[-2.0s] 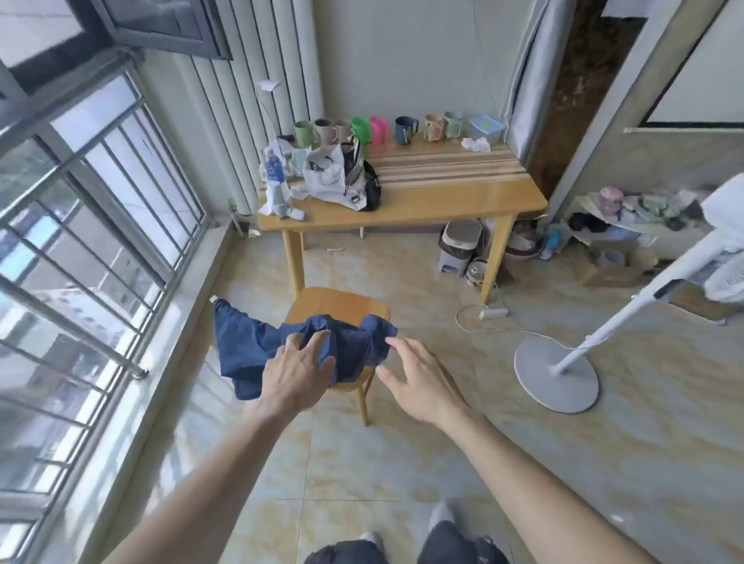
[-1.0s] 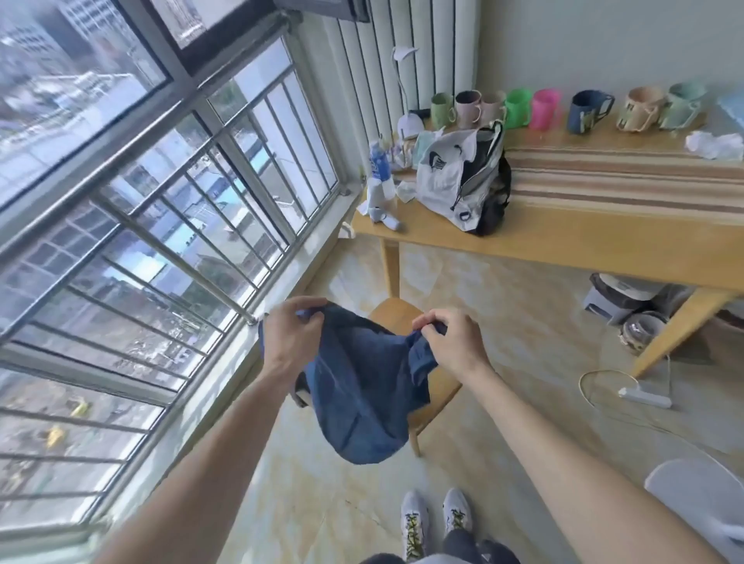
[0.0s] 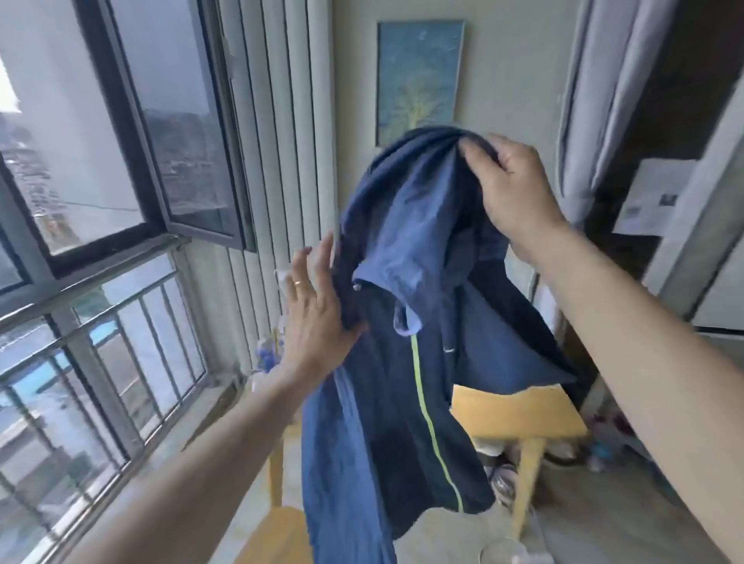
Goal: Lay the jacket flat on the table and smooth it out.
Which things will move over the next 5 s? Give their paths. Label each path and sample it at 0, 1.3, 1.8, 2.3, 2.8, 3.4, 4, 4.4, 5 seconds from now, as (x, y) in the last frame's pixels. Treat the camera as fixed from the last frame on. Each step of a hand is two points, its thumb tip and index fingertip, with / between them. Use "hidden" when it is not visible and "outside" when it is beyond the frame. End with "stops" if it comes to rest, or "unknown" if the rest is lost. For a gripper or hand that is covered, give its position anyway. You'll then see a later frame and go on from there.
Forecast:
navy blue hooded jacket: (407, 326) (483, 310) (497, 316) (479, 319) (477, 351) (471, 385) (459, 384) (461, 370) (461, 355)
left hand: (360, 320)/(327, 247) (431, 284)/(427, 282) (353, 316)/(355, 318) (341, 298)/(345, 301) (384, 295)/(382, 292) (421, 392)/(427, 385) (409, 394)/(407, 386) (450, 333)/(443, 342) (428, 334)/(427, 328)
right hand: (462, 143)/(452, 168) (582, 197)/(580, 203) unknown

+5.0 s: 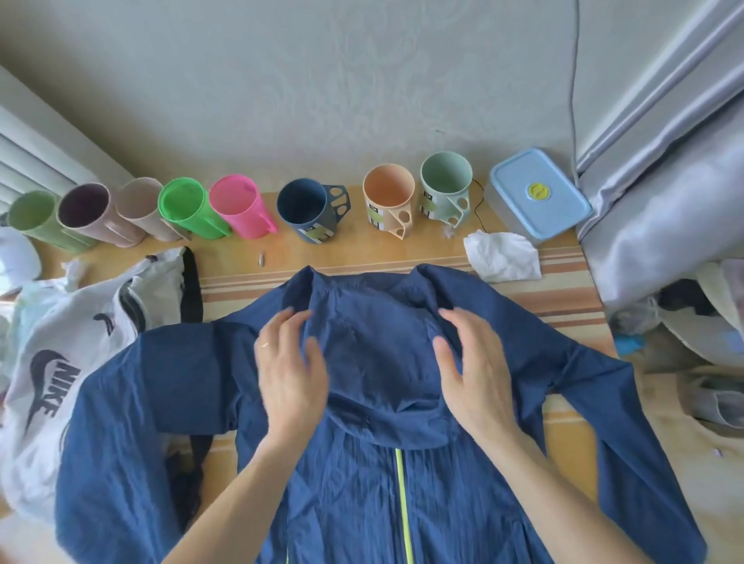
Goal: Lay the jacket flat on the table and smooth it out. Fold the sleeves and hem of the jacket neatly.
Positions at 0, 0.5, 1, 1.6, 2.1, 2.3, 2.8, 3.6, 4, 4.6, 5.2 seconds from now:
navy blue hooded jacket: (389, 436) (391, 426) (385, 428) (385, 428) (377, 460) (365, 479) (383, 456) (402, 427) (402, 427) (412, 425) (407, 421)
left hand: (307, 342)/(307, 314) (369, 346)/(360, 302) (383, 360)/(372, 317) (105, 487)/(38, 486) (59, 541)/(38, 537) (51, 535)/(60, 536) (260, 466)/(254, 457) (384, 376)/(381, 340) (397, 377)/(380, 334) (596, 415)/(582, 367) (574, 436)/(641, 442)
right hand: (439, 338)/(445, 314) (451, 287)/(447, 277) (397, 349)/(399, 306) (341, 430)/(363, 372) (116, 526)/(140, 495) (119, 495)/(136, 484) (430, 336)/(436, 327) (435, 363)/(434, 329) (446, 374)/(455, 330) outside (623, 397)/(655, 405)

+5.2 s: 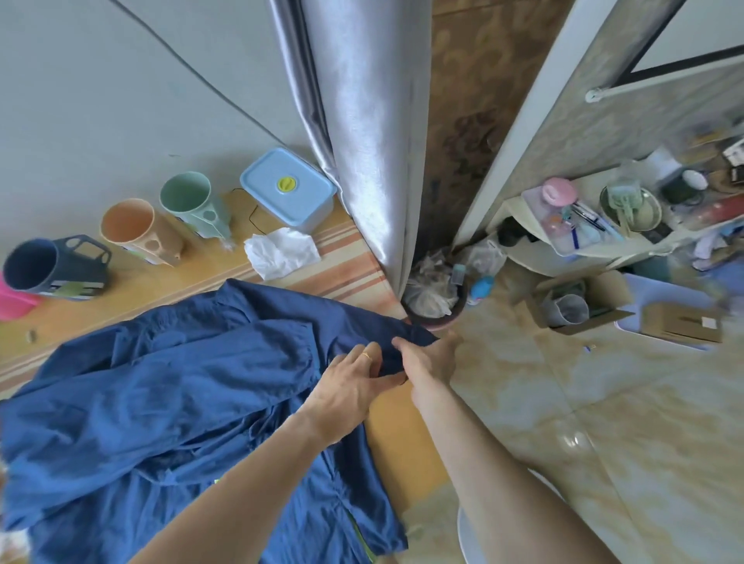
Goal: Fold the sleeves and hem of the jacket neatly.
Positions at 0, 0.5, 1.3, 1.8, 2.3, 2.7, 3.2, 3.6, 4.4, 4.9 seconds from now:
navy blue hooded jacket: (209, 442) (204, 440) (206, 465) (207, 466) (219, 457) (235, 457) (235, 457) (235, 457) (236, 485) (217, 555)
left hand: (357, 391)/(405, 373) (364, 376)/(384, 354) outside/(17, 436) outside outside (120, 444)/(105, 403) (122, 514)/(111, 463) outside outside outside
right hand: (394, 339)/(434, 335) (436, 297)/(436, 295) (220, 405)/(240, 362) (199, 390)/(199, 357) (268, 318)/(259, 298) (245, 397)/(251, 354) (255, 478)/(259, 426) outside/(358, 521) outside outside

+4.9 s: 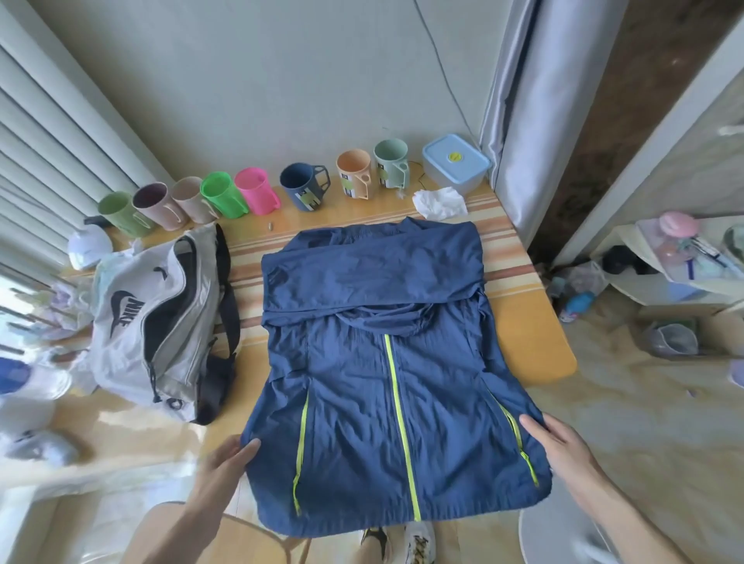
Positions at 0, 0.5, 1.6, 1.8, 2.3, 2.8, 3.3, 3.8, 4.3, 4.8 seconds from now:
navy blue hooded jacket: (384, 366) (372, 286) (371, 279) (372, 266) (375, 284) (369, 276) (375, 283) (412, 232) (429, 261) (429, 261)
left hand: (261, 446)/(267, 451) (241, 278)/(245, 264) (278, 265)/(278, 269) (263, 261)/(262, 265) (300, 272)/(298, 270) (306, 252)/(293, 234) (283, 298)/(270, 295) (446, 241)/(447, 216) (419, 269)/(421, 246) (409, 323)/(412, 287)
right hand: (521, 419)/(509, 416) (479, 246)/(486, 226) (460, 232)/(459, 239) (470, 231)/(471, 242) (442, 256)/(436, 237) (393, 250)/(398, 234) (354, 291)/(360, 270) (464, 221)/(446, 235) (433, 272)/(433, 250) (450, 320)/(448, 280)

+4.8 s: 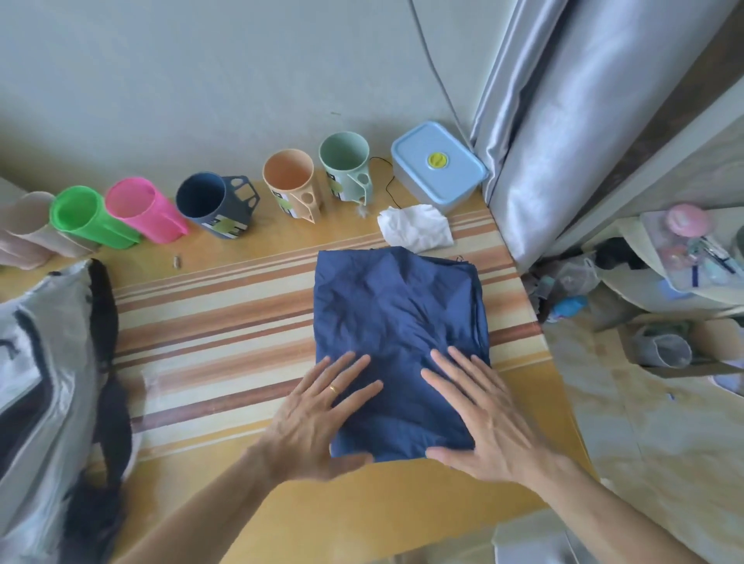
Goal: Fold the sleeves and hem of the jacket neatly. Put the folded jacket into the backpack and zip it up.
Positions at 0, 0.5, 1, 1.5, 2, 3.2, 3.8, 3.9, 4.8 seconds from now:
navy blue hooded jacket: (401, 351) (399, 365) (383, 368) (373, 361) (371, 352) (428, 346) (423, 316) (418, 331) outside
white and black Nike bag: (52, 413) (52, 413) (52, 413) (52, 413) (52, 413) (52, 413) (52, 413) (52, 413) (94, 410)
left hand: (372, 450)/(377, 382) (335, 461)/(363, 429) (314, 354)/(317, 370) (342, 369)/(330, 334) (327, 377)/(284, 342) (442, 377)/(439, 337) (430, 349)/(389, 311) (407, 347)/(362, 336) outside
right hand: (430, 442)/(428, 370) (471, 451)/(459, 426) (420, 321)/(428, 317) (362, 368)/(361, 328) (360, 388)/(367, 366) (451, 369)/(455, 330) (442, 348)/(450, 335) (422, 345)/(429, 337) outside

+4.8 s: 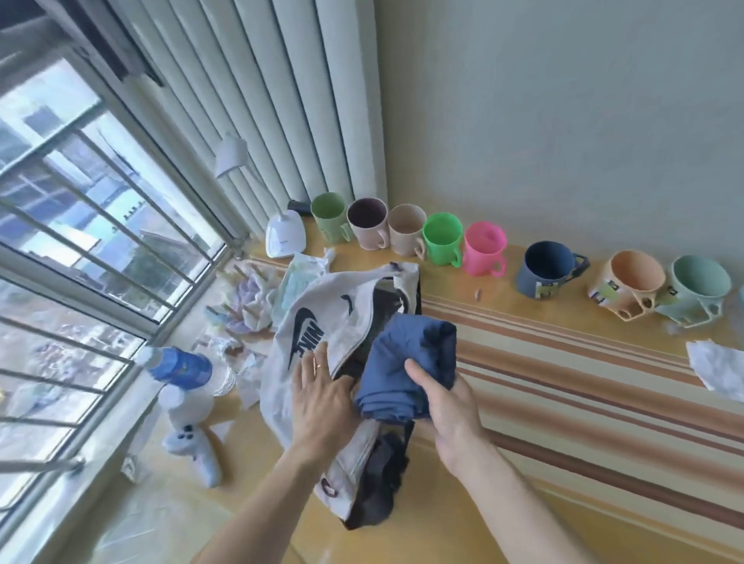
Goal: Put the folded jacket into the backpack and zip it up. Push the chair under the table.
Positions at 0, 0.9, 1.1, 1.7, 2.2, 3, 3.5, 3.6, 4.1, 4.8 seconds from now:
white and black Nike bag: (337, 366) (351, 380) stops
left hand: (366, 392)/(354, 389) (311, 397)/(314, 344) (307, 415)/(329, 377) (297, 476)/(307, 428) (320, 444)/(308, 457) (306, 464)/(303, 469) outside outside outside outside
right hand: (401, 366)/(408, 359) (321, 367)/(328, 365) (352, 390)/(353, 380) (314, 449)/(326, 467) (336, 395)/(327, 408) (375, 316)/(369, 332) outside outside outside outside

